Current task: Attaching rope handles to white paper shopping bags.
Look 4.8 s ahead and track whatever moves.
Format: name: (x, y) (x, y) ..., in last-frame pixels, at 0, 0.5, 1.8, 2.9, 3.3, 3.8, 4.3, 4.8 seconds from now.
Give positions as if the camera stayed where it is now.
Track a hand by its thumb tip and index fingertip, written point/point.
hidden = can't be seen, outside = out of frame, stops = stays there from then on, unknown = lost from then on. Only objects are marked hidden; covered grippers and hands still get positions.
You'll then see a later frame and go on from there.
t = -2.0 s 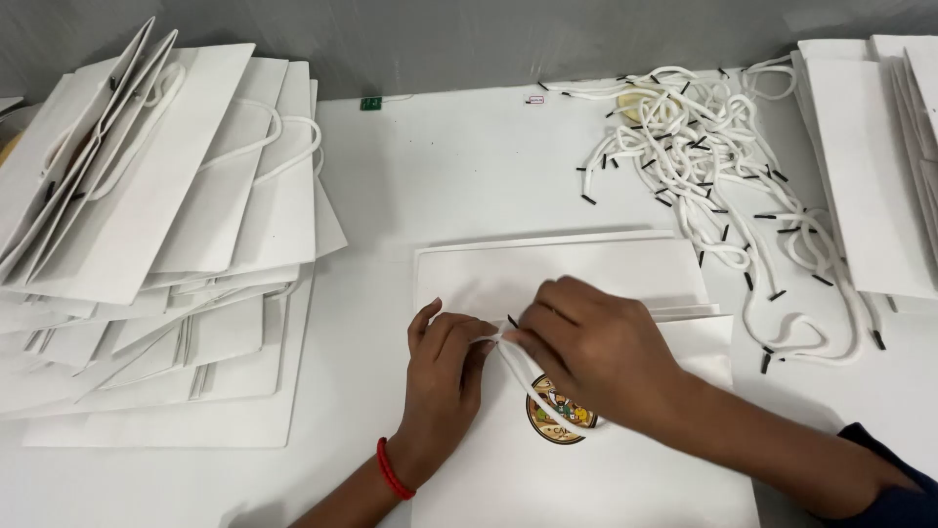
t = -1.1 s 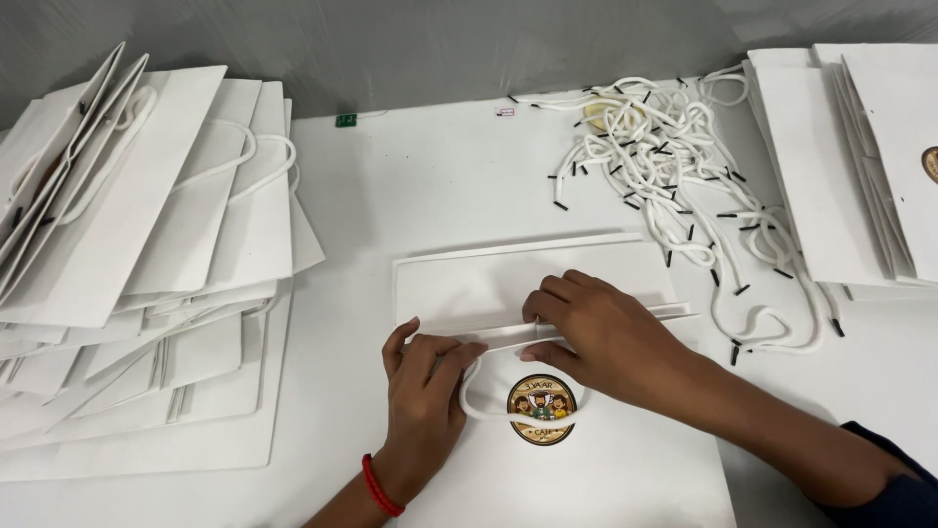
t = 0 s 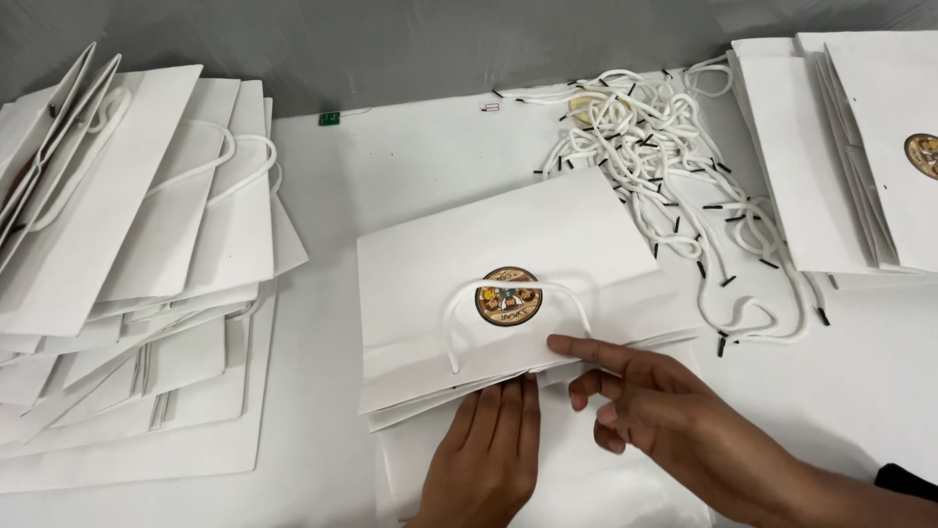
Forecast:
white paper bag with round logo: (520, 330) (520, 377) (526, 380) (525, 384) (525, 382) (528, 364) stops
white rope handle with black tips: (513, 285) (499, 309) (502, 295) (503, 298) (502, 295) (516, 303) (517, 304) (519, 311)
white rope handle with black tips: hidden hidden (611, 304) (610, 306) (628, 342) (690, 433) (707, 405) (636, 417)
left hand: (522, 415)/(523, 376) (517, 374)/(517, 378) (557, 355)/(527, 352) (556, 360)/(529, 362) (553, 352)/(524, 359) (632, 490)/(621, 417) (590, 484)/(575, 488) (514, 474)/(523, 442)
right hand: (606, 405)/(572, 359) (685, 278)/(658, 267) (587, 354)/(586, 343) (591, 373)/(590, 338) (611, 386)/(615, 376) (696, 457)/(687, 413) (852, 316)/(845, 310) (681, 362)/(661, 332)

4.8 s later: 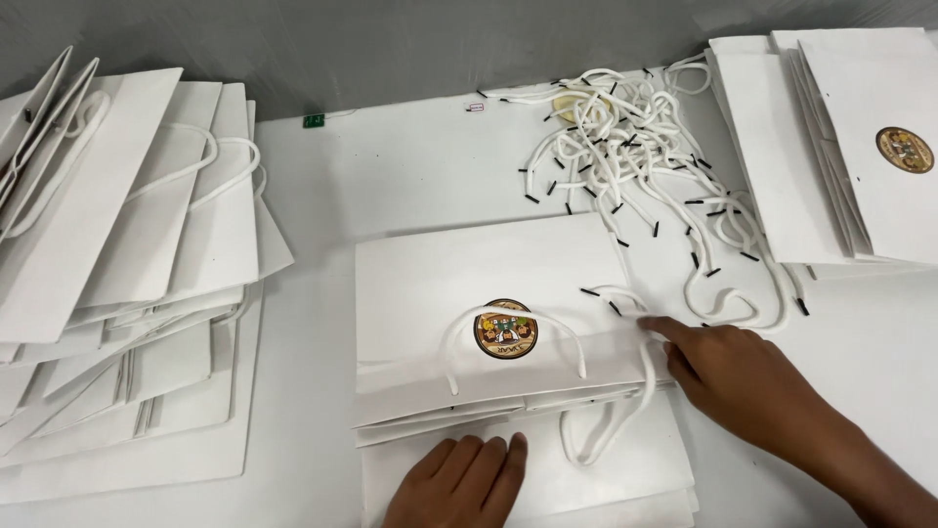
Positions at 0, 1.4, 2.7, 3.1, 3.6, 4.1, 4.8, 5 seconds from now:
white paper bag with round logo: (516, 364) (523, 359) (533, 356) (526, 353) (533, 345) (537, 340) (557, 344) (547, 332)
white rope handle with black tips: (506, 309) (503, 282) (507, 293) (510, 285) (519, 281) (530, 288) (543, 302) (541, 296)
white rope handle with black tips: (623, 411) (530, 449) (551, 469) (547, 463) (525, 413) (534, 498) (556, 514) (539, 514)
left hand: (504, 471)/(512, 439) (446, 349)/(447, 341) (482, 386)/(477, 378) (474, 383)/(467, 378) (474, 386)/(471, 373) (489, 466)/(482, 448) (400, 418)/(398, 427) (386, 420)/(367, 384)
right hand: (665, 355)/(645, 326) (486, 375)/(475, 372) (509, 369)/(499, 354) (512, 377)/(506, 365) (518, 451)/(499, 403) (562, 499)/(548, 454) (674, 328)/(675, 296) (692, 319)/(686, 290)

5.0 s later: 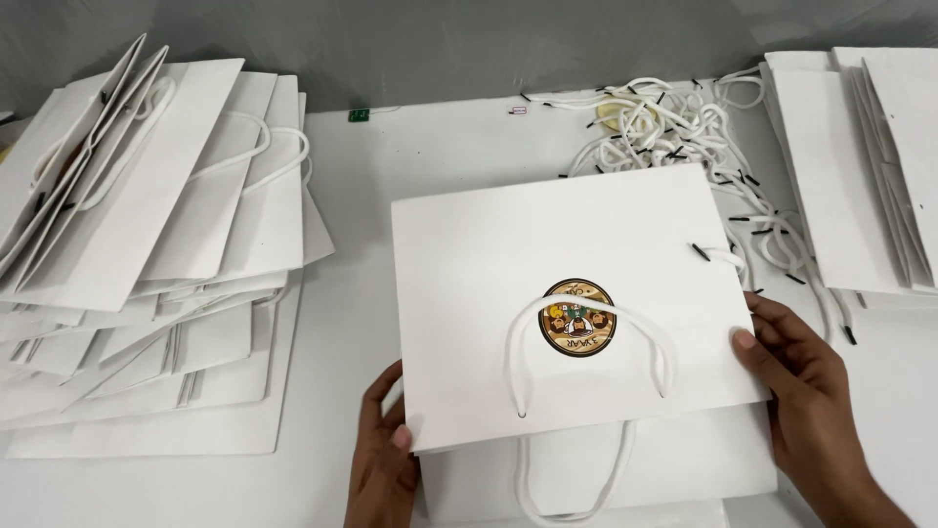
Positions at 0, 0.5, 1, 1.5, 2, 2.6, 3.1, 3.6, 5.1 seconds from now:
white paper bag with round logo: (583, 337) (284, 220) (190, 157) stops
white paper bag with round logo: (645, 515) (645, 515) (541, 396) (543, 403) (512, 411) (508, 409) (527, 400) stops
white rope handle with black tips: (580, 301) (221, 155) (148, 130) stops
white rope handle with black tips: (564, 519) (372, 328) (343, 145) stops
white rope handle with black tips: (733, 261) (733, 261) (733, 261) (733, 261) (650, 285) (688, 327) (690, 325) (693, 331) (661, 361)
left hand: (416, 412)/(398, 374) (120, 378)/(129, 312) (406, 380)/(378, 313) (451, 435)/(415, 355) (568, 431)/(552, 342) (561, 372)/(550, 351) (569, 345)/(566, 333) (564, 354)/(570, 340) (582, 357)/(567, 361)
right hand: (736, 336)/(730, 306) (709, 334)/(683, 323) (649, 376)/(648, 338) (684, 382)/(680, 362) (659, 304)/(642, 281) (615, 356)/(592, 339) (609, 351)/(594, 342) (587, 366)/(576, 353) (585, 352)/(581, 351)

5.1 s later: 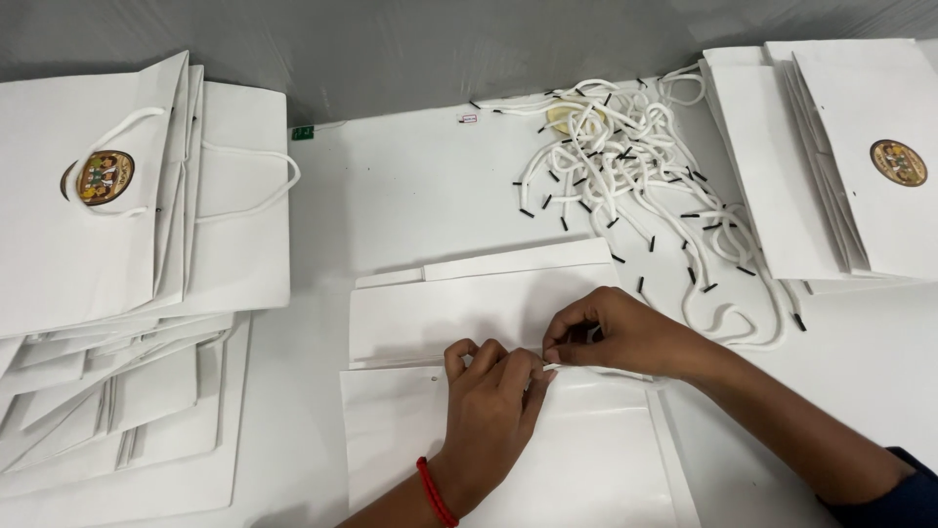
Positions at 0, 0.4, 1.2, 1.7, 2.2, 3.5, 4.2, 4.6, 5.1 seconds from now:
white paper bag with round logo: (501, 411) (499, 411) (504, 410) (501, 405) (496, 408) (532, 410) (536, 402) (535, 399) (543, 405)
white rope handle with black tips: (623, 373) (625, 381) (667, 351) (612, 374) (624, 346) (507, 478) (510, 461) stops
left hand: (551, 371)/(537, 377) (547, 377)/(542, 387) (532, 369)/(531, 375) (534, 370)/(556, 318) (568, 467)/(587, 435) (451, 382)/(459, 363) (460, 383)/(465, 366) (466, 387)/(466, 363) (473, 384)/(470, 372)
right hand: (554, 365)/(551, 363) (559, 361)/(556, 358) (578, 390)/(560, 368) (597, 402)/(568, 364) (669, 229)/(672, 228) (480, 388)/(473, 382) (484, 394)/(479, 391) (495, 371)/(479, 358) (484, 357)/(476, 354)

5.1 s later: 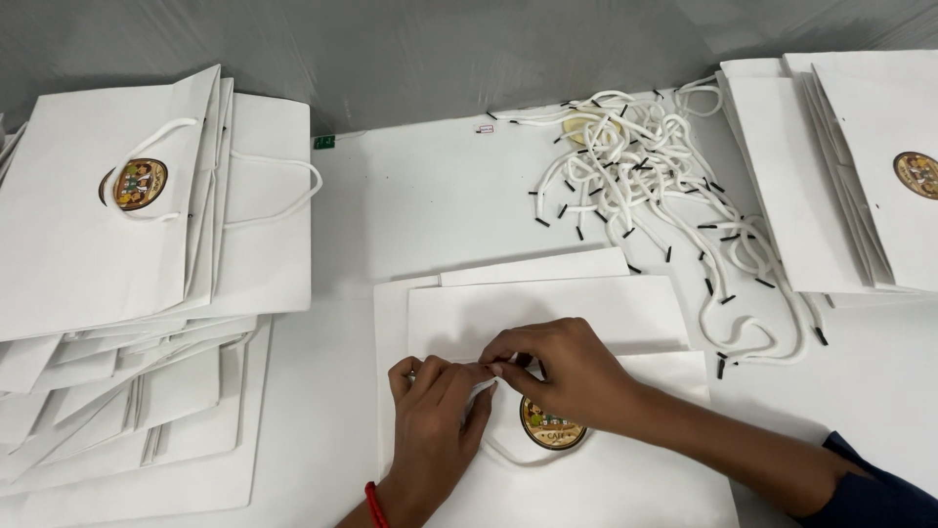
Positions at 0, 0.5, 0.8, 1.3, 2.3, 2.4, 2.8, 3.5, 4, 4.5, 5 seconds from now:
white paper bag with round logo: (560, 411) (563, 413) (561, 412) (564, 417) (567, 421) (567, 422) (551, 415) (517, 316) (535, 378) (528, 394) (523, 393)
white rope handle with black tips: (528, 462) (536, 470) (537, 472) (520, 473) (526, 487) (526, 488) (521, 477) (486, 271) (536, 291) (535, 320) (538, 325)
left hand: (489, 389)/(486, 376) (493, 394)/(491, 390) (491, 392)/(490, 382) (456, 374)/(472, 371) (476, 385)/(484, 382) (477, 388)/(481, 383) (471, 393)/(474, 384) (601, 509)/(593, 511) (551, 451)/(550, 409) (524, 407)/(536, 384) (557, 372)/(515, 364)
right hand: (500, 361)/(492, 358) (499, 377)/(497, 371) (508, 377)/(499, 373) (485, 422)/(501, 407) (530, 404)/(539, 370) (531, 404)/(540, 369) (545, 407)/(533, 350) (595, 339)/(570, 283) (639, 446)/(577, 382) (694, 374)/(661, 357) (730, 358)/(730, 357)

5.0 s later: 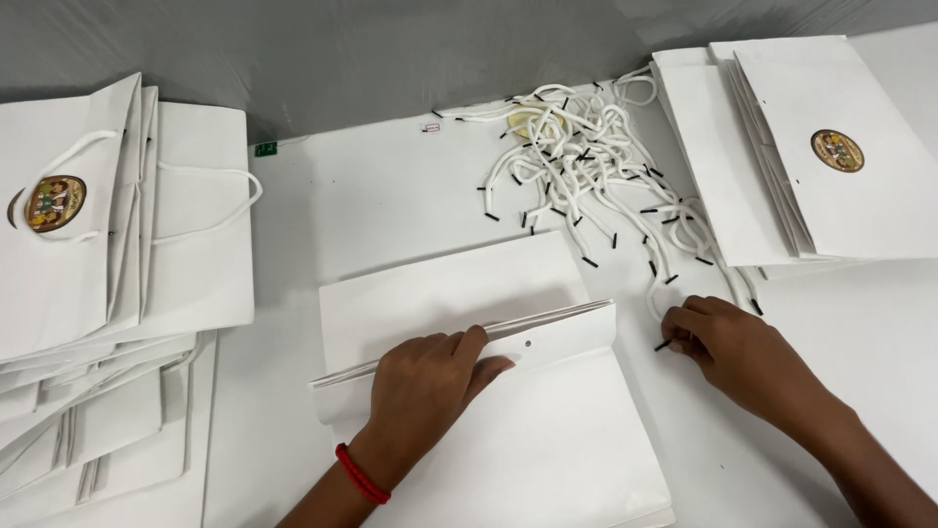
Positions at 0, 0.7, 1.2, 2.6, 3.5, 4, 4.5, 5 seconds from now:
white rope handle with black tips: (652, 298) (619, 285) (615, 282) (622, 288) (622, 287) (624, 302) (625, 308) (609, 388)
left hand: (509, 365)/(468, 360) (507, 367)/(476, 359) (503, 365)/(479, 363) (493, 380)/(496, 379) (495, 378)/(491, 378) (498, 373)/(484, 377) stops
right hand: (675, 339)/(675, 338) (540, 354)/(535, 341) (543, 362)/(536, 347) (549, 375)/(530, 347) (560, 364)/(551, 348) (554, 420)/(533, 378) (546, 381)/(536, 364) (542, 456)/(540, 444)

